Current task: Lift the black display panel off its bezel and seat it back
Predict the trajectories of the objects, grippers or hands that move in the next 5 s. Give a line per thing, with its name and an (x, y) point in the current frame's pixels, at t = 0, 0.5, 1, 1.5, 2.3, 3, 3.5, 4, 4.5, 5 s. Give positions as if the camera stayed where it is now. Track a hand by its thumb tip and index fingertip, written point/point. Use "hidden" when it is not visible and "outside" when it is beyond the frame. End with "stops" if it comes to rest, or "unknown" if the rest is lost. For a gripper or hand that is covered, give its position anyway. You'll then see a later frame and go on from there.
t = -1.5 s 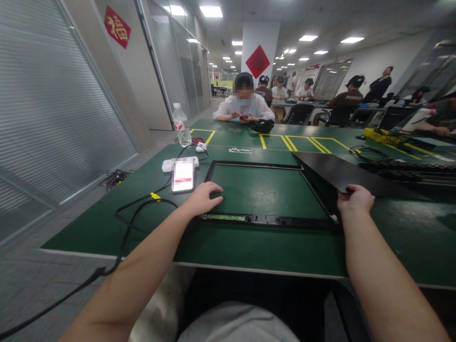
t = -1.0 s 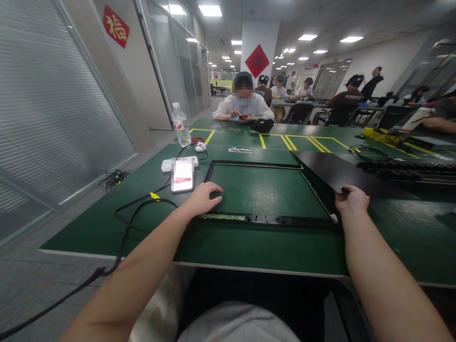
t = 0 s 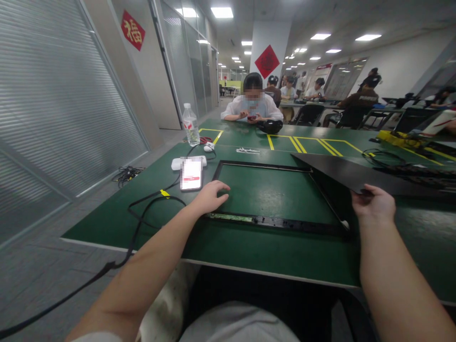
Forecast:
black display panel: (356, 177) (315, 172) (290, 177) (269, 176) (261, 180) (265, 183) (268, 185) stops
left hand: (227, 195)/(230, 192) (222, 179)/(220, 174) (215, 174)/(216, 174) (208, 171)/(211, 162) (208, 171)/(207, 161) (214, 175)/(211, 168) (219, 178)/(214, 171) (219, 179)/(215, 172) stops
right hand: (362, 188)/(372, 184) (372, 186)/(376, 179) (367, 183)/(362, 169) (339, 188)/(328, 176) (337, 188)/(336, 185) (334, 193)/(337, 188) (335, 193)/(338, 189) (331, 194)/(329, 192) stops

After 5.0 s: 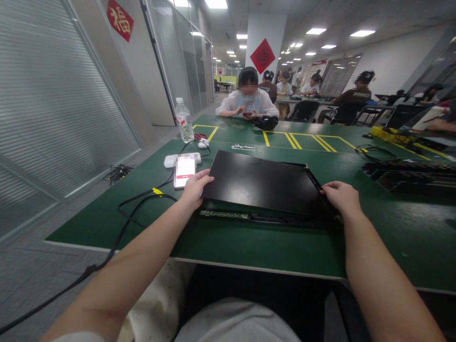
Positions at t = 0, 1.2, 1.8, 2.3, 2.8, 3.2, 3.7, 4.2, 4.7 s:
left hand: (215, 179)/(211, 170) (214, 182)/(214, 175) (214, 182)/(214, 175) (214, 176)/(211, 172) (212, 184)/(212, 183) stops

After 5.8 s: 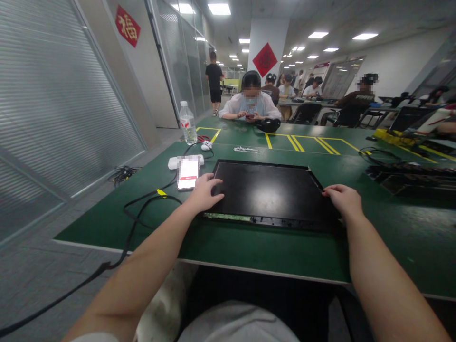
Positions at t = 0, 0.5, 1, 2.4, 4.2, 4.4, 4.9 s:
left hand: (221, 195)/(221, 183) (230, 211)/(231, 203) (222, 209)/(224, 203) (218, 211)/(220, 209) (207, 192)/(203, 196) stops

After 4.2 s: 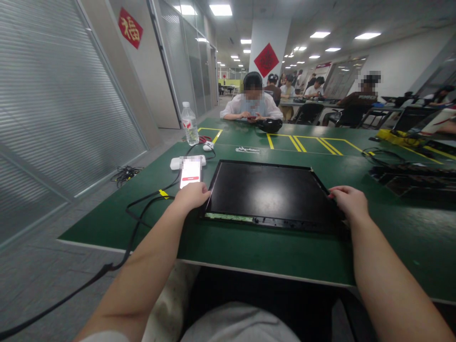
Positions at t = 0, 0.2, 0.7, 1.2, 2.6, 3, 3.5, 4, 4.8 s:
left hand: (209, 193)/(206, 197) (208, 193)/(206, 198) (210, 191)/(208, 196) (209, 188)/(208, 191) (215, 177)/(207, 175) (214, 173)/(209, 175) (215, 174)/(210, 172) (216, 181)/(211, 171) (222, 177)/(219, 174)

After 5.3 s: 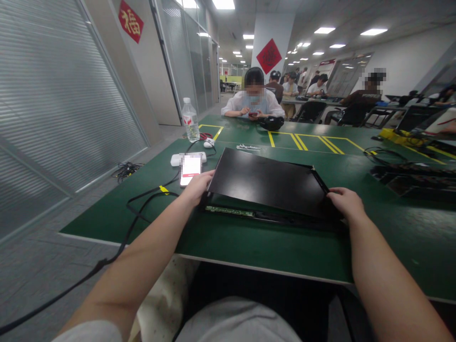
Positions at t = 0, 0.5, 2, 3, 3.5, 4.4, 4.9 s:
black display panel: (267, 181) (268, 183) (268, 184) (268, 175) (274, 169) (319, 168) (343, 173)
left hand: (218, 181)/(222, 169) (223, 176)/(220, 173) (221, 182)/(218, 176) (218, 174)/(223, 158) (211, 170)/(218, 156) (226, 187)/(225, 181) (228, 193)/(229, 188)
right hand: (328, 195)/(327, 192) (327, 195)/(327, 192) (326, 195)/(326, 192) (329, 191)/(328, 190) (339, 182)/(332, 184) (370, 184)/(375, 184) unknown

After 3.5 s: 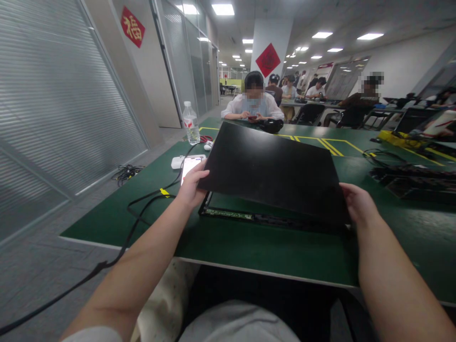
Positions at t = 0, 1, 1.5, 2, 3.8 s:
black display panel: (274, 171) (319, 170) (342, 175) (369, 180) (355, 180)
left hand: (212, 173)/(218, 158) (226, 190)/(225, 183) (228, 195)/(229, 191) (229, 197)/(229, 191) unknown
right hand: (338, 184)/(332, 186) (369, 186)/(374, 186) unknown

